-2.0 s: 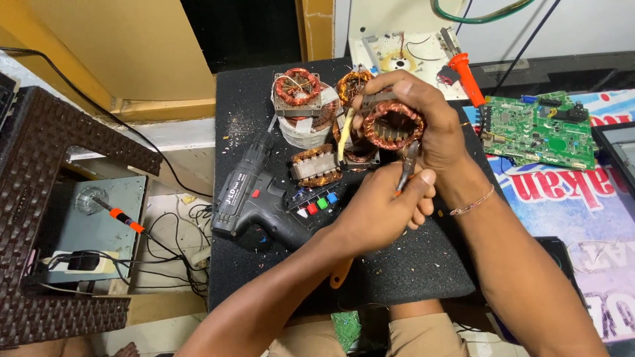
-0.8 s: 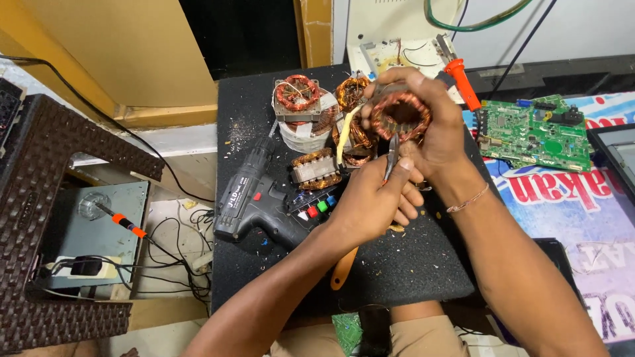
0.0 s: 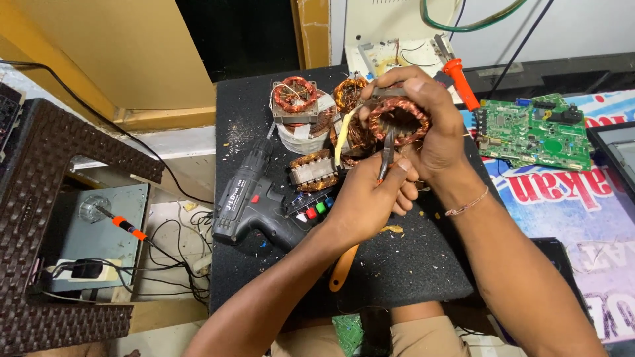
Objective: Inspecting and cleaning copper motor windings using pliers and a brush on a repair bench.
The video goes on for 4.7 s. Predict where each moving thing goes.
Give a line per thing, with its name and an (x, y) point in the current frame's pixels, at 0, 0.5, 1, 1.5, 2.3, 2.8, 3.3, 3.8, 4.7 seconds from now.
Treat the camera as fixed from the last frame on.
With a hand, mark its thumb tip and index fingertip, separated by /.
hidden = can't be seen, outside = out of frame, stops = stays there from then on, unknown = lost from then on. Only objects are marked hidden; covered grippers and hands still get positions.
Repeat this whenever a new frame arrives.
orange-handled cutting pliers: (384, 168) (394, 175) (393, 171) (395, 168) (412, 179) (359, 150) (331, 138) (379, 160) (389, 164)
square stator with red copper windings: (399, 118) (416, 103) (407, 109) (394, 115) (404, 111) (401, 91) (420, 72) (410, 90) (379, 94)
left hand: (404, 165)/(412, 180) (410, 174)/(416, 185) (409, 168)/(413, 190) (413, 164)/(415, 192) (426, 175)/(426, 206) (363, 129)/(387, 153) (319, 115)/(357, 121) (398, 147)/(408, 167) (408, 152)/(422, 174)
right hand: (411, 88)/(383, 80) (437, 63)/(405, 61) (429, 70)/(391, 69) (409, 84)/(382, 78) (428, 75)/(399, 69) (438, 70)/(394, 55) (454, 65)/(433, 39) (442, 69)/(408, 45) (407, 91)/(389, 56)

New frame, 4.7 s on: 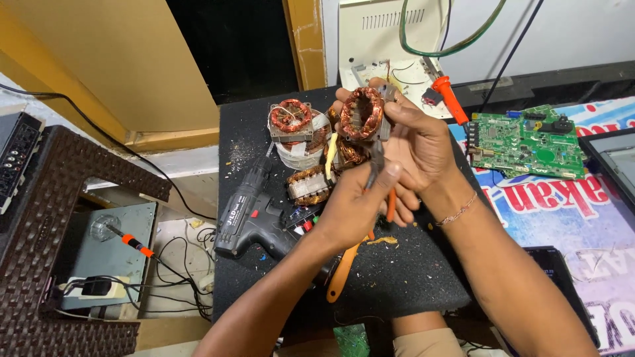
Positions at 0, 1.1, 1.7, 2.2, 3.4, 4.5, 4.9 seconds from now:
orange-handled cutting pliers: (378, 178) (381, 180) (372, 174) (378, 178) (377, 180) (321, 156) (323, 158)
square stator with red copper windings: (364, 114) (355, 128) (353, 130) (364, 119) (367, 118) (390, 105) (372, 113)
left hand: (394, 166)/(411, 186) (392, 164)/(425, 183) (398, 159)/(383, 202) (394, 163)/(413, 189) (397, 171)/(404, 203) (307, 127)/(344, 153) (312, 129)/(344, 152)
right hand: (390, 110)/(372, 80) (383, 122)/(366, 96) (376, 117)/(368, 95) (391, 110)/(383, 80) (399, 105)/(379, 74) (379, 99)/(386, 77) (367, 116)/(364, 85)

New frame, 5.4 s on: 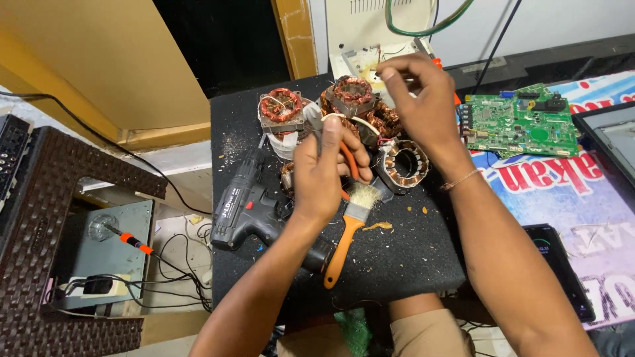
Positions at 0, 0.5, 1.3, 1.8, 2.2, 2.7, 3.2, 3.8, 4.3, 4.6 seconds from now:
orange-handled cutting pliers: (334, 150) (344, 149) (354, 151) (348, 151) (365, 166) (364, 171) (363, 173) stops
round white-rimmed stator with cable: (403, 164) (401, 164) (417, 160) (407, 129) (388, 126) (387, 125) (385, 132) (382, 132) stops
left hand: (328, 121)/(358, 146) (356, 130)/(373, 154) (383, 149)/(379, 152) (374, 151)/(376, 153) (382, 164)/(388, 177) (373, 162)/(385, 179) (372, 160)/(391, 178) (375, 158)/(400, 180) stops
right hand: (389, 72)/(379, 68) (399, 152)/(406, 133) (409, 157)/(406, 135) (399, 121)/(390, 102) (382, 114)/(374, 96) (383, 114)/(380, 93) (378, 123)/(377, 101) (377, 127)/(376, 103) stops

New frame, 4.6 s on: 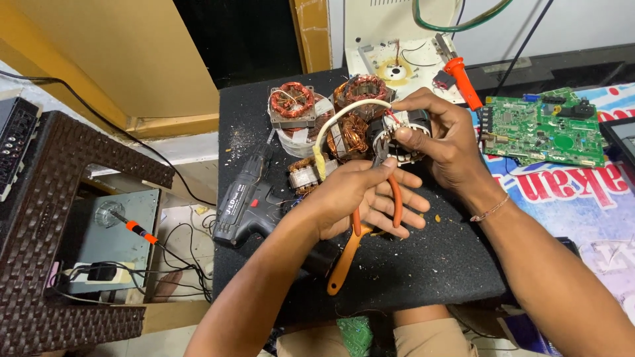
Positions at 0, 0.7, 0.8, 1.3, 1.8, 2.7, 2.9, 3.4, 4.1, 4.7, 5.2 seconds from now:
round white-rimmed stator with cable: (401, 137) (401, 139) (402, 138) (401, 140) (402, 140) (405, 142) (405, 142) (405, 145) (410, 144) (411, 142) (416, 136)
left hand: (387, 160)/(413, 186) (386, 157)/(401, 187) (387, 157)/(406, 186) (382, 156)/(404, 187) (384, 157)/(399, 187) (382, 160)/(407, 188) (383, 161)/(409, 189) (384, 164)/(410, 191) (385, 162)/(401, 191) (387, 164)/(397, 191) (401, 169)/(402, 174)
right hand: (393, 129)/(393, 104) (391, 134)/(391, 111) (392, 132)/(392, 110) (390, 137)/(391, 112) (391, 137)/(391, 114) (393, 140)/(394, 115) (394, 140)/(393, 116) (393, 148)/(391, 123) (396, 141)/(394, 121) (397, 134)/(397, 113) (409, 118)/(407, 98)

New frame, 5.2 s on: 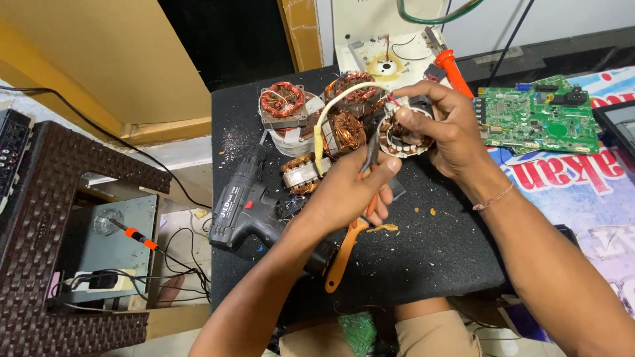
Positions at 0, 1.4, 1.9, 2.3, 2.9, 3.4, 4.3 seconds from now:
orange-handled cutting pliers: (368, 170) (343, 152) (353, 153) (366, 162) (356, 158) (364, 166) (372, 168)
round white-rimmed stator with cable: (405, 130) (389, 128) (389, 129) (415, 119) (410, 122) (408, 125) (408, 127)
left hand: (392, 164)/(394, 169) (377, 138)/(372, 152) (380, 138)/(384, 144) (391, 158)/(393, 156) (374, 158)/(379, 148) (383, 171)/(385, 154) (386, 148)/(402, 166)
right hand: (397, 112)/(395, 92) (392, 130)/(377, 90) (405, 126)/(367, 79) (473, 56)/(385, 78) (443, 80)/(380, 87) (445, 82)/(384, 86) (435, 97)/(373, 96)

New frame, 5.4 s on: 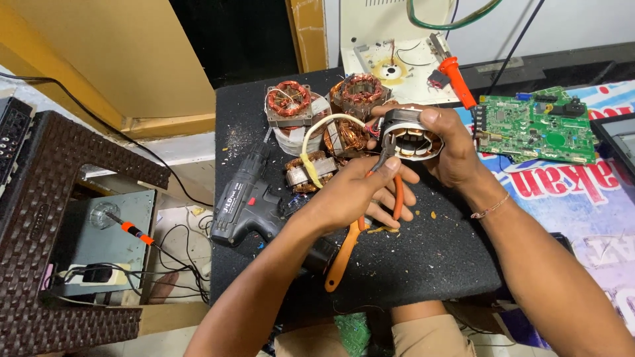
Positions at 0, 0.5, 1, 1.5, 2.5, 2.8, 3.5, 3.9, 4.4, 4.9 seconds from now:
orange-handled cutting pliers: (382, 178) (384, 181) (384, 182) (381, 178) (390, 165) (389, 166) (381, 173) (380, 170) (373, 165) (308, 139)
round white-rimmed stator with cable: (411, 135) (410, 138) (410, 141) (408, 139) (408, 134) (414, 133) (412, 135) (410, 134) (418, 129) (475, 102)
left hand: (393, 160)/(412, 181) (393, 163)/(414, 191) (394, 164)/(416, 192) (394, 162)/(404, 192) (387, 164)/(381, 164) (392, 170)/(379, 166) (396, 160)/(404, 186) (394, 158)/(401, 187) (391, 148)/(401, 171) (319, 118)/(337, 132)
right hand: (430, 119)/(380, 110) (425, 122)/(379, 114) (420, 125)/(378, 113) (424, 117)/(379, 116) (425, 93)/(379, 110) (439, 96)/(385, 106) (437, 108)/(378, 109) (436, 108)/(380, 109) (442, 100)/(388, 101) (505, 78)/(455, 63)

